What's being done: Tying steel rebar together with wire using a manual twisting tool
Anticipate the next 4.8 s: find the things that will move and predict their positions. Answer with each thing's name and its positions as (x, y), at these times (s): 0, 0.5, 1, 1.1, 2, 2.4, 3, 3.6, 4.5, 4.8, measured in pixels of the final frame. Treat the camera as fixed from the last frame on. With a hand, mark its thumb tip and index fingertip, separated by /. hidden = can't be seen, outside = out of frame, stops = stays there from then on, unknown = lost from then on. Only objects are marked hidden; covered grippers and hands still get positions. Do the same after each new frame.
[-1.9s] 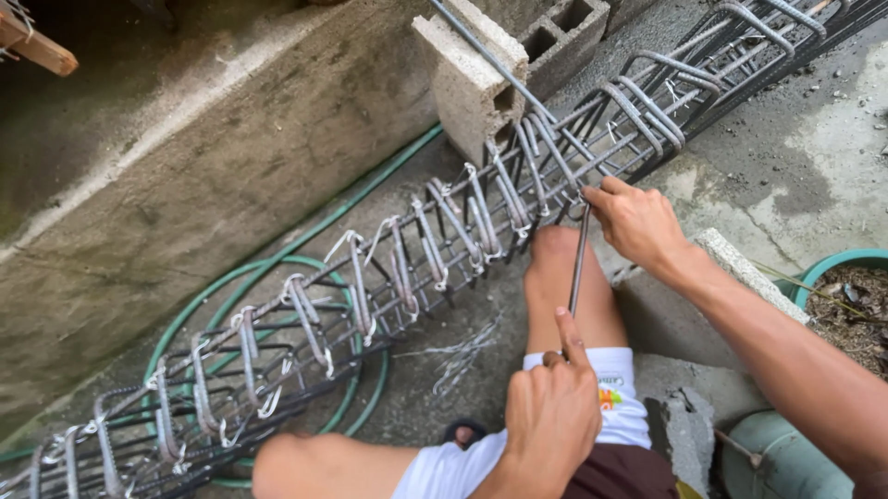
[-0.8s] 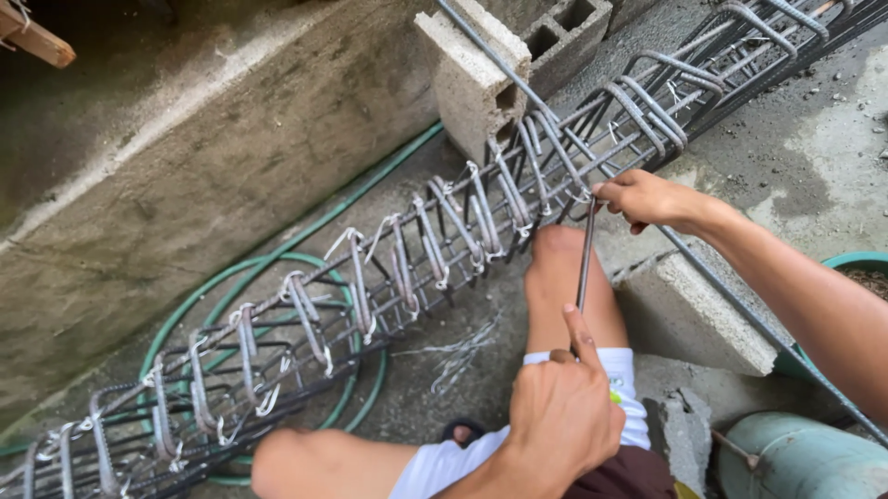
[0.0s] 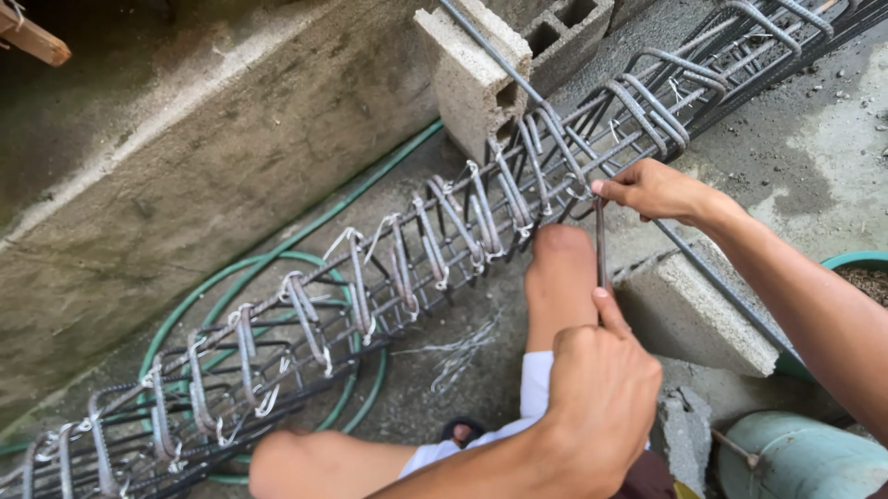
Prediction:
steel wire-twisting hook with loop handle: (602, 281) (617, 278) (609, 278) (610, 283) (609, 304) (607, 306) (597, 310) (607, 310) (603, 309) (609, 313)
left hand: (621, 368)/(608, 307) (676, 394)/(640, 322) (668, 391)/(641, 337) (682, 401)/(640, 337) (675, 411)/(592, 331) (673, 409)/(596, 333) (635, 411)/(584, 349) (660, 417)/(595, 357) (627, 425)/(625, 354) (617, 435)/(640, 354)
right hand: (594, 187)/(611, 212) (596, 179)/(624, 199) (594, 182)/(622, 200) (591, 181)/(621, 205) (626, 174)/(607, 195) (611, 188)/(576, 206) (591, 204)/(588, 215) (590, 203)/(582, 218) (584, 206)/(574, 228) (586, 205)/(574, 217)

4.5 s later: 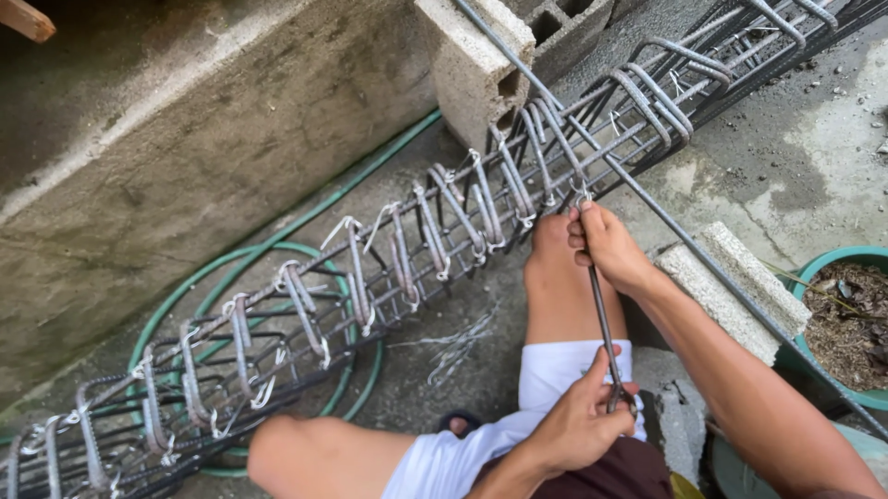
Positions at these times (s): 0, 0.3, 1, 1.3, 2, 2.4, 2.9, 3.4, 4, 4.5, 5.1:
steel wire-twisting hook with loop handle: (601, 305) (607, 309) (590, 305) (586, 306) (590, 306) (600, 302) (604, 299) (603, 299) (600, 292) (602, 291) (622, 296)
left hand: (625, 421)/(622, 349) (615, 431)/(638, 350) (620, 413)/(612, 383) (626, 409)/(599, 391) (640, 408)/(580, 384) (635, 410)/(596, 409) (604, 403)/(636, 383) (600, 405)/(614, 374) (630, 414)/(637, 386) (636, 386)/(630, 384) (671, 379)/(689, 366)
right hand: (582, 201)/(571, 223) (584, 200)/(571, 212) (573, 208)/(570, 219) (574, 207)/(568, 220) (578, 206)/(573, 222) (578, 204)/(572, 215) (594, 202)/(584, 211) (597, 199)/(587, 213) (593, 198)/(584, 214) (591, 196)/(581, 212) (582, 201)/(569, 216)

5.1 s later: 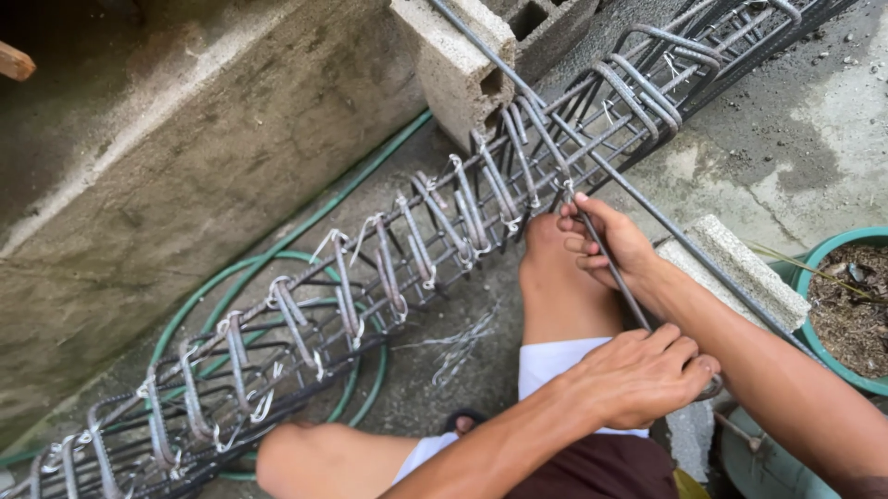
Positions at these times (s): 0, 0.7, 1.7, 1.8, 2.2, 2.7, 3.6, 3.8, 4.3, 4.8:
steel wire-twisting hook with loop handle: (626, 294) (619, 298) (601, 306) (597, 308) (593, 313) (580, 316) (577, 311) (578, 308) (579, 309) (590, 314)
left hand: (679, 379)/(698, 366) (677, 411)/(709, 386) (637, 405)/(636, 401) (629, 404)/(625, 403) (633, 418)/(612, 406) (596, 408)/(569, 365) (588, 423)/(608, 400) (590, 425)/(610, 401) (592, 431)/(615, 397) (608, 439)/(631, 400)
right hand: (581, 196)/(569, 212) (586, 197)/(574, 208) (574, 202)/(566, 208) (571, 203)/(566, 209) (567, 206)/(566, 212) (572, 206)/(574, 212) (580, 225)/(571, 153) (587, 236)/(571, 157) (570, 234)/(573, 159) (569, 221)/(575, 161)

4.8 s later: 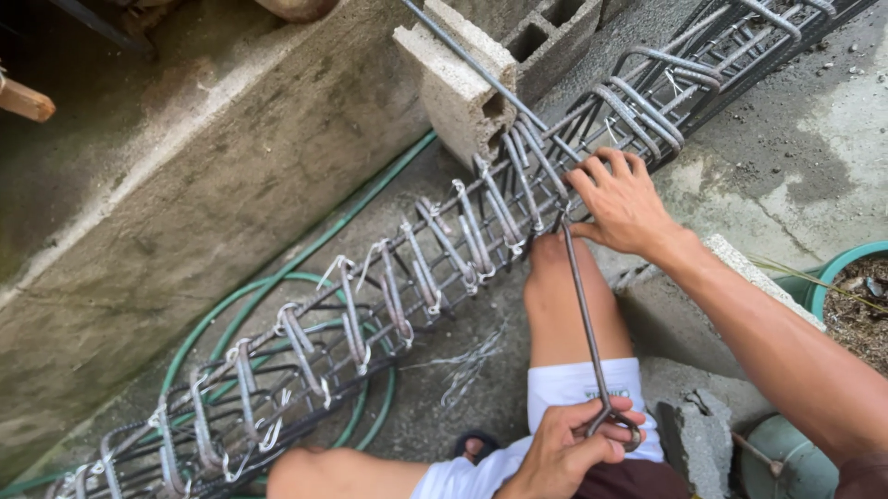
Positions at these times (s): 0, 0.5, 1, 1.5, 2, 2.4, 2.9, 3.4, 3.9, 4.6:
steel wire-twisting hook with loop handle: (588, 327) (598, 326) (603, 328) (568, 326) (557, 325) (534, 358) (372, 373) (332, 379) (336, 371) (353, 395)
left hand: (609, 453)/(632, 414) (625, 451)/(651, 408) (632, 448)/(656, 406) (577, 382)/(588, 400) (582, 384)/(591, 392) (548, 441)/(546, 440) (396, 445)/(418, 437) (360, 446)/(385, 440) (357, 443)/(385, 441) (377, 430)/(393, 455)
right hand: (567, 234)/(571, 176) (564, 222)/(572, 176) (552, 217)/(575, 174) (549, 213)/(577, 182) (550, 218)/(577, 180) (551, 214)/(574, 178) (565, 235)/(558, 204) (476, 342)/(480, 342) (457, 346)/(457, 344) (437, 373)/(435, 373)

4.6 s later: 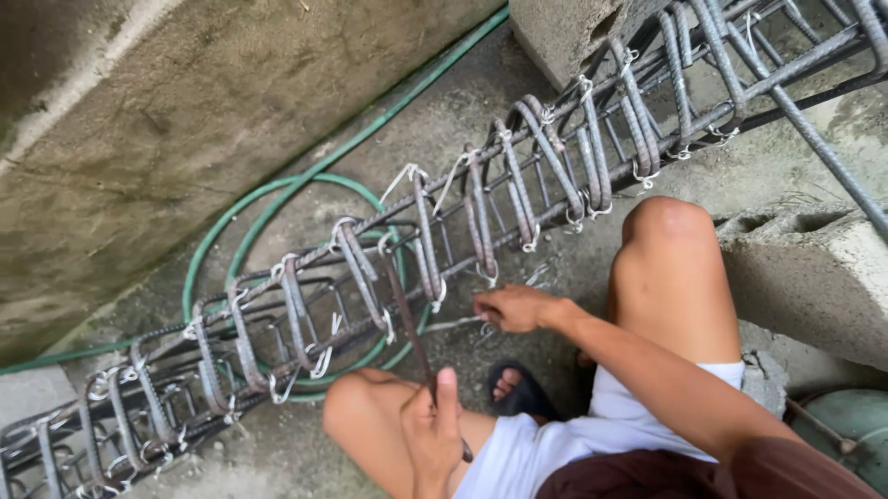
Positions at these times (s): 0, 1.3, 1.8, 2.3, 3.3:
steel wire-twisting hook with loop handle: (415, 341) (533, 309) (508, 325) (468, 312) (485, 233)
folded piece of silver tie wire: (455, 323) (606, 316) (576, 302) (535, 289) (555, 222)
left hand: (445, 381)/(460, 407) (566, 364)/(572, 361) (548, 377)/(557, 373) (499, 362)/(510, 357) (522, 307)/(537, 304)
right hand: (491, 317)/(487, 316) (631, 303)/(622, 273) (701, 218)/(647, 165) (689, 16)/outside (680, 42)/(655, 14)

